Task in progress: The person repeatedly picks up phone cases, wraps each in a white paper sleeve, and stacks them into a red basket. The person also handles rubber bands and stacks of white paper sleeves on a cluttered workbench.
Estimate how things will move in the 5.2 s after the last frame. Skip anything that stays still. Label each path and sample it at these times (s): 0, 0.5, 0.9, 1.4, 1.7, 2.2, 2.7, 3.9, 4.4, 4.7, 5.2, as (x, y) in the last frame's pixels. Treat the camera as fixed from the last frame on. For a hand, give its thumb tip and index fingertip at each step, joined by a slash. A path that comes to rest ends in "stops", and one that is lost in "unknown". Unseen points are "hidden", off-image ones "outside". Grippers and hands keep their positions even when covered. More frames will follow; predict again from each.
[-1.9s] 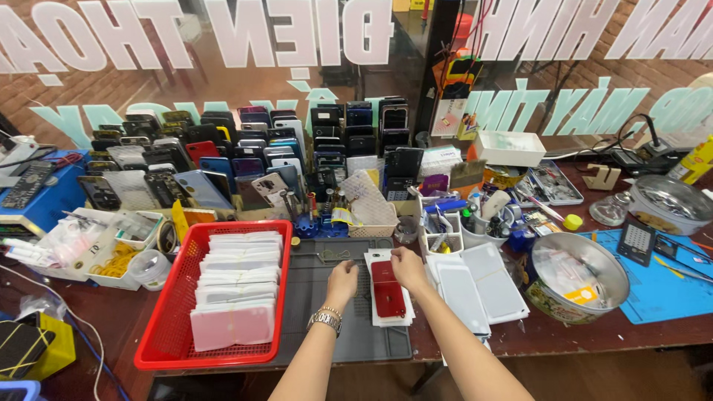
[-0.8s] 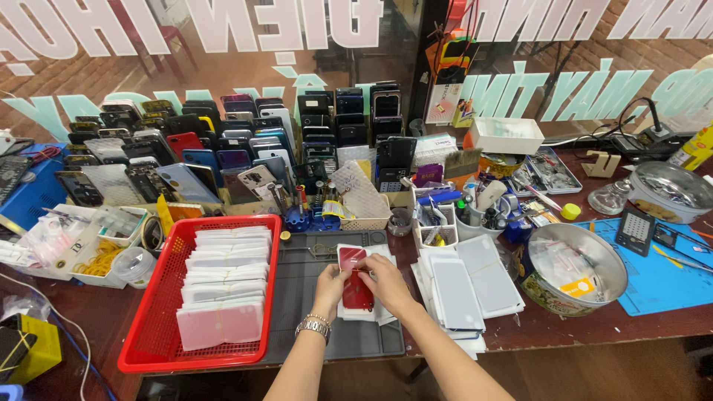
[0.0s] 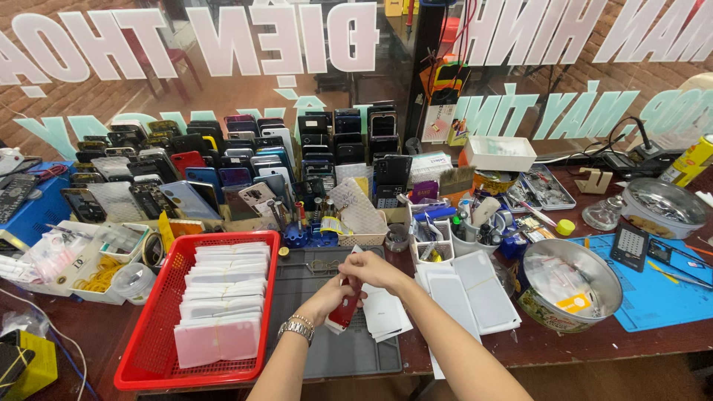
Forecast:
red phone back cover: (345, 306) (336, 280) (340, 283) (352, 280) (358, 278) (349, 276) (341, 275) (339, 286) (322, 288) (321, 284) (328, 289)
gold phone back cover: hidden (330, 307) (328, 295) (324, 284) (327, 280) (326, 286) (329, 287) (311, 276) stops
translucent white paper sleeve: hidden (328, 311) (320, 290) (315, 292) (314, 293) (317, 305) (288, 269) (313, 291) (319, 282) (315, 281) (319, 286)
left hand: (352, 292)/(360, 281) (332, 273)/(350, 272) (323, 283)/(335, 282) (321, 289)/(323, 286) (307, 285)/(319, 287) (313, 301)/(303, 300) (296, 281)/(298, 291) (306, 286)/(313, 283) (313, 271)/(322, 270) (307, 274)/(318, 272) (322, 273)/(336, 276)
right hand: (343, 268)/(348, 278) (382, 252)/(379, 256) (353, 287)/(354, 289) (356, 289)/(355, 286) (360, 288)/(362, 286) (360, 282)/(367, 276) (358, 280)/(354, 274) (363, 283)/(360, 281) (335, 293)/(325, 280) (338, 290)/(324, 273) (325, 293)/(324, 279)

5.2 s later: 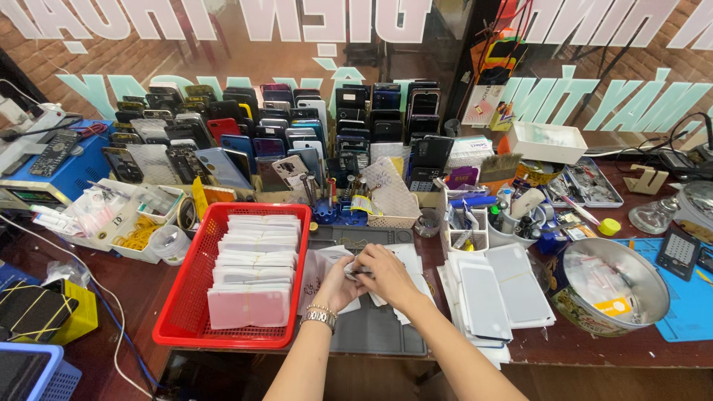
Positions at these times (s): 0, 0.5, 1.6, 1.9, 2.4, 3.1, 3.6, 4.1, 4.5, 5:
red phone back cover: (359, 274) (372, 251) (368, 252) (386, 259) (355, 287) hidden hidden hidden hidden hidden
translucent white paper sleeve: (351, 271) (380, 255) (381, 252) (395, 259) (363, 287) (356, 318) stops
white paper sleeve with handwriting: (333, 262) (333, 262) (333, 262) (333, 262) (330, 253) (329, 274) (364, 266) (361, 270) (363, 277) (373, 241)
left hand: (351, 256)/(365, 260) (354, 249)/(355, 249) (355, 248)/(358, 246) (341, 285)/(306, 261) (330, 268)/(321, 259) (328, 278)/(331, 273) (351, 273)/(348, 244) (359, 263)/(360, 263) (366, 261)/(367, 262) (345, 246)/(349, 245)
right hand: (357, 279)/(357, 264) (386, 248)/(389, 241) (378, 260)/(375, 256) (394, 267)/(395, 261) (361, 289)/(370, 277) (358, 269)/(362, 257) (373, 261)/(372, 254) (379, 255)/(383, 256) (375, 250)/(377, 251) (397, 233)/(395, 233)

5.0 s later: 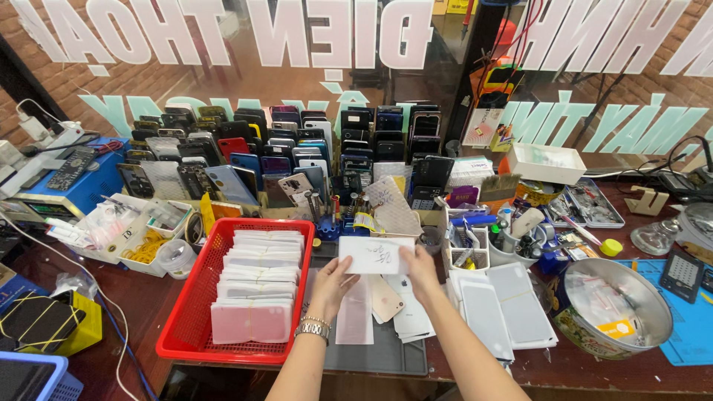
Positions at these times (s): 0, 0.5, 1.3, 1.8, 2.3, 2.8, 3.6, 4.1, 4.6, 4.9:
gold phone back cover: (383, 299) (387, 301) (397, 234) (393, 246) (393, 264) (367, 292) hidden hidden hidden hidden
white paper sleeve with handwriting: (375, 255) (355, 273) (367, 287) (369, 299) (371, 310) (363, 301) (353, 297) (347, 302) (354, 315) (354, 315)
white paper sleeve: (311, 284) (311, 284) (311, 284) (311, 284) (311, 284) (311, 284) (314, 278) (315, 277) (356, 253) (353, 274)
left hand: (349, 260)/(352, 259) (336, 263)/(340, 259) (369, 284)/(365, 277) (374, 283)/(375, 280) (377, 279)/(381, 281) (365, 265)/(370, 269) (325, 306)/(317, 280) (324, 294)/(326, 293) (350, 258)/(349, 247) (351, 252)/(354, 257)
right hand: (400, 248)/(398, 248) (390, 303)/(411, 287) (423, 233)/(423, 228) (408, 229)/(407, 227) (387, 251)/(386, 249) (376, 251)/(372, 254) (362, 302)/(373, 287) (357, 280)/(367, 274) (365, 251)/(364, 249) (362, 266)/(361, 263)

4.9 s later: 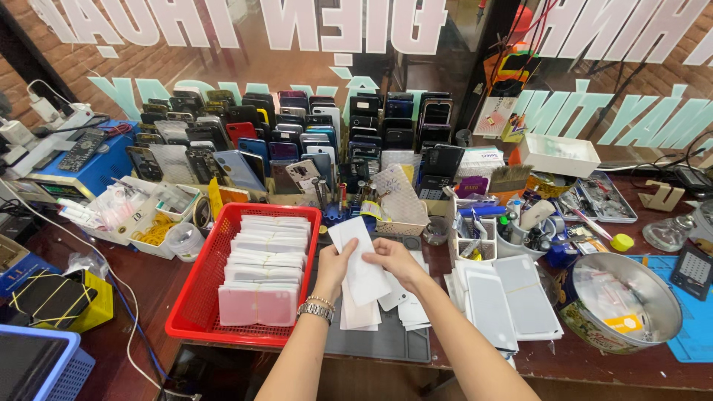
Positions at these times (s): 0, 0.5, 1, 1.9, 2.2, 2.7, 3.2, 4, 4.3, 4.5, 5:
white phone back cover: (392, 295) (381, 278) (400, 213) (385, 224) (386, 223) (395, 239) (367, 271) hidden hidden hidden hidden
white paper sleeve: (360, 261) (350, 256) (361, 258) (366, 266) (363, 284) (357, 286) (364, 278) (368, 260) stops
left hand: (356, 240)/(359, 245) (356, 246)/(355, 246) (366, 260)/(358, 260) (369, 270)/(367, 271) (370, 277)/(370, 280) (372, 273)/(370, 280) (367, 252)/(371, 258) (355, 248)/(356, 254) (358, 260)/(355, 252) (349, 262)/(348, 252) (348, 248)/(344, 253)
right hand: (367, 254)/(366, 252) (387, 294)/(405, 285) (426, 214)/(424, 211) (399, 209)/(399, 208) (400, 208)/(399, 207) (400, 222)/(401, 220) (372, 232)/(365, 230) (379, 268)/(382, 264) stops

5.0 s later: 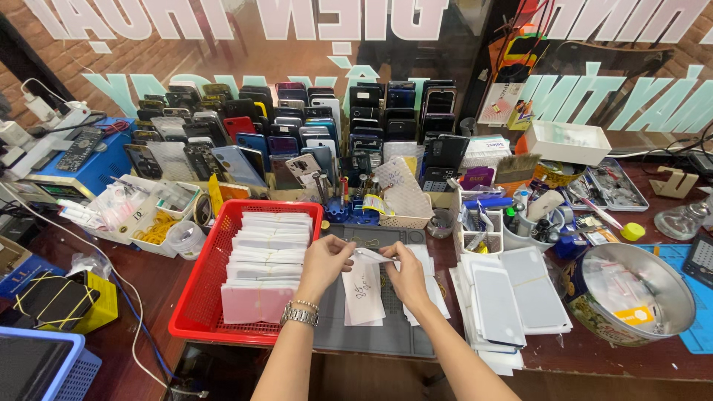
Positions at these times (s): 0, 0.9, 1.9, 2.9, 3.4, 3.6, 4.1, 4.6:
white paper sleeve with handwriting: (363, 294) (363, 294) (363, 294) (363, 294) (346, 273) (349, 262) hidden hidden
white paper sleeve: (373, 256) (372, 257) (381, 255) (378, 270) (364, 285) (365, 278) (363, 258) (367, 259)
left hand: (352, 246)/(347, 251) (347, 244)/(350, 244) (362, 251)/(356, 245) (354, 264)/(337, 253) (361, 289)/(349, 291) (360, 283)/(356, 280) (366, 265)/(361, 252) (363, 258)/(375, 253)
right hand: (386, 263)/(389, 256) (386, 267)/(390, 262) (394, 260)/(397, 253) (380, 272)/(384, 267) (372, 297)/(384, 282) (372, 281)/(381, 266) (372, 265)/(373, 258) (391, 242)/(378, 257)

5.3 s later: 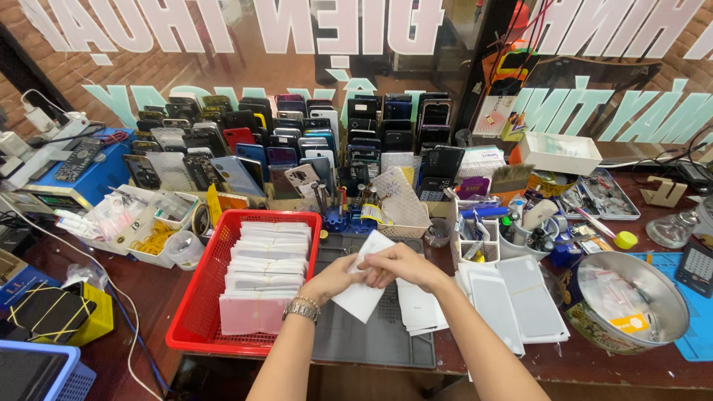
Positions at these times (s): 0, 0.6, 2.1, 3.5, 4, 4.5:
white paper sleeve: (365, 281) (364, 253) (207, 256) (213, 279) stops
stack of white phone back covers: (421, 305) (421, 305) (421, 305) (412, 290) (393, 300) (393, 297)
yellow rubber band: (365, 271) (364, 252) hidden (215, 276) stops
left hand: (369, 276)/(373, 258) (357, 248)/(358, 248) (200, 271)/(201, 269) (410, 291)/(404, 286) (395, 296)/(397, 284) (395, 298)/(396, 275)
right hand: (368, 257)/(362, 269) (370, 250)/(370, 244) (214, 283)/(207, 272) (423, 293)/(423, 281) (398, 288)/(404, 282) (402, 244)/(395, 251)

